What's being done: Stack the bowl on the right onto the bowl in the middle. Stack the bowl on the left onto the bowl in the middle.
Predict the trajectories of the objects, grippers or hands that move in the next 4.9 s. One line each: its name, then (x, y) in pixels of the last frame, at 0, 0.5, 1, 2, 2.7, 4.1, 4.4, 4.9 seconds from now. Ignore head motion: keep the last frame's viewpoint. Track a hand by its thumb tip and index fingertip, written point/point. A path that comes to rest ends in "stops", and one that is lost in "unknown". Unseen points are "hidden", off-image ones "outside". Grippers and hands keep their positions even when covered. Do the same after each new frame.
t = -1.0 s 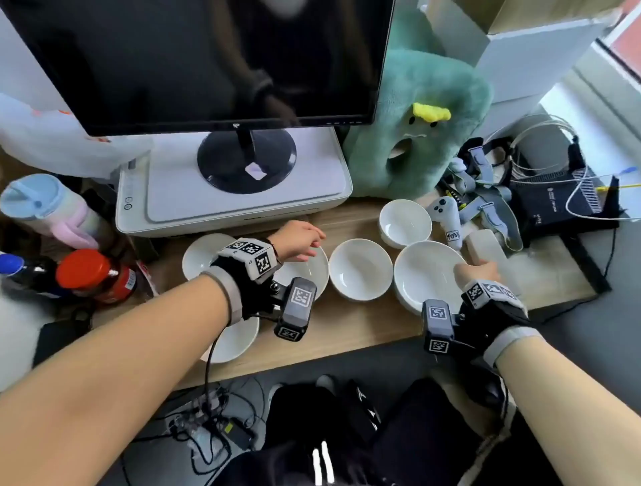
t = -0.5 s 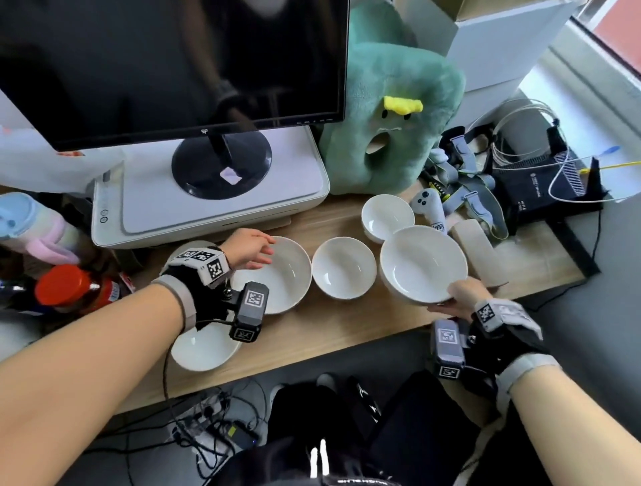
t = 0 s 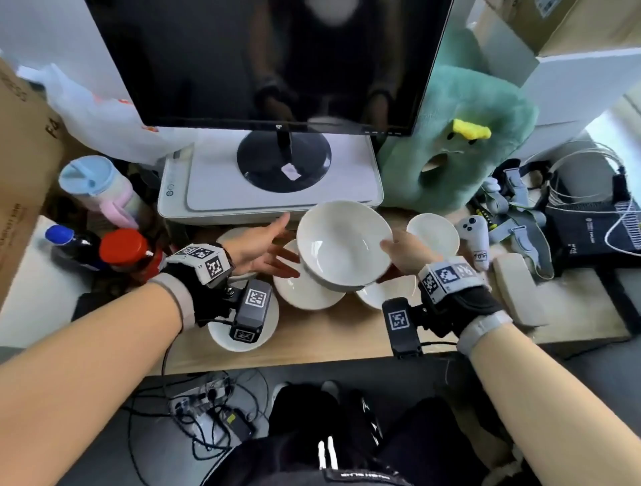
large white bowl: (344, 245) (313, 261) (310, 264) (310, 295) stops
medium white bowl: (387, 292) (387, 292) (387, 292) (385, 277) (323, 242) (306, 265) (309, 273) (306, 271)
medium white bowl: (240, 321) (240, 321) (240, 321) (240, 321) (240, 321) (235, 248) (270, 233) (271, 220)
left hand: (293, 217)/(303, 241) (277, 264)/(287, 253) (272, 267)/(284, 248) (257, 257)/(258, 256) (214, 293)/(211, 292) (199, 260)/(219, 246) (234, 245)/(257, 225) (241, 234)/(261, 213)
right hand: (385, 243)/(376, 246) (350, 263)/(343, 255) (350, 260)/(339, 249) (392, 290)/(397, 298) (367, 250)/(360, 262) (343, 270)/(352, 258) (346, 268)/(349, 268) (346, 257)/(354, 262)

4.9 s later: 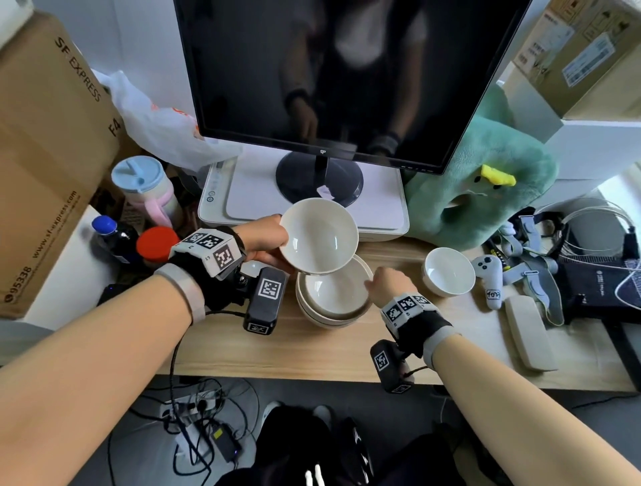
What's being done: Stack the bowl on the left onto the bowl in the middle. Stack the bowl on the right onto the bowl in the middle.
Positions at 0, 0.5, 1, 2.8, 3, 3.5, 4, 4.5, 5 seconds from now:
medium white bowl: (319, 235) (343, 274) (340, 276) (336, 280) (336, 280) hidden hidden hidden hidden
small white bowl: (449, 272) (449, 272) (449, 272) (390, 242) (354, 254) (341, 273) (339, 274) (338, 283) hidden
small white bowl: (267, 257) (267, 257) (267, 257) (267, 257) (265, 267) (261, 246) (290, 226) (331, 235) (344, 269)
left hand: (280, 245)/(300, 228) (309, 269)/(313, 267) (306, 274)/(315, 275) (263, 282)/(265, 283) (251, 282)/(244, 277) (236, 252)/(252, 235) (263, 230)/(275, 215) (300, 232)/(312, 219) (313, 259)/(328, 252)
right hand: (370, 280)/(376, 285) (373, 278)/(367, 286) (372, 282)/(362, 285) (414, 264)/(403, 261) (386, 267)/(377, 267) (377, 278)/(360, 251) (371, 284)/(358, 259) (384, 237)/(379, 247) (377, 273)/(360, 266)

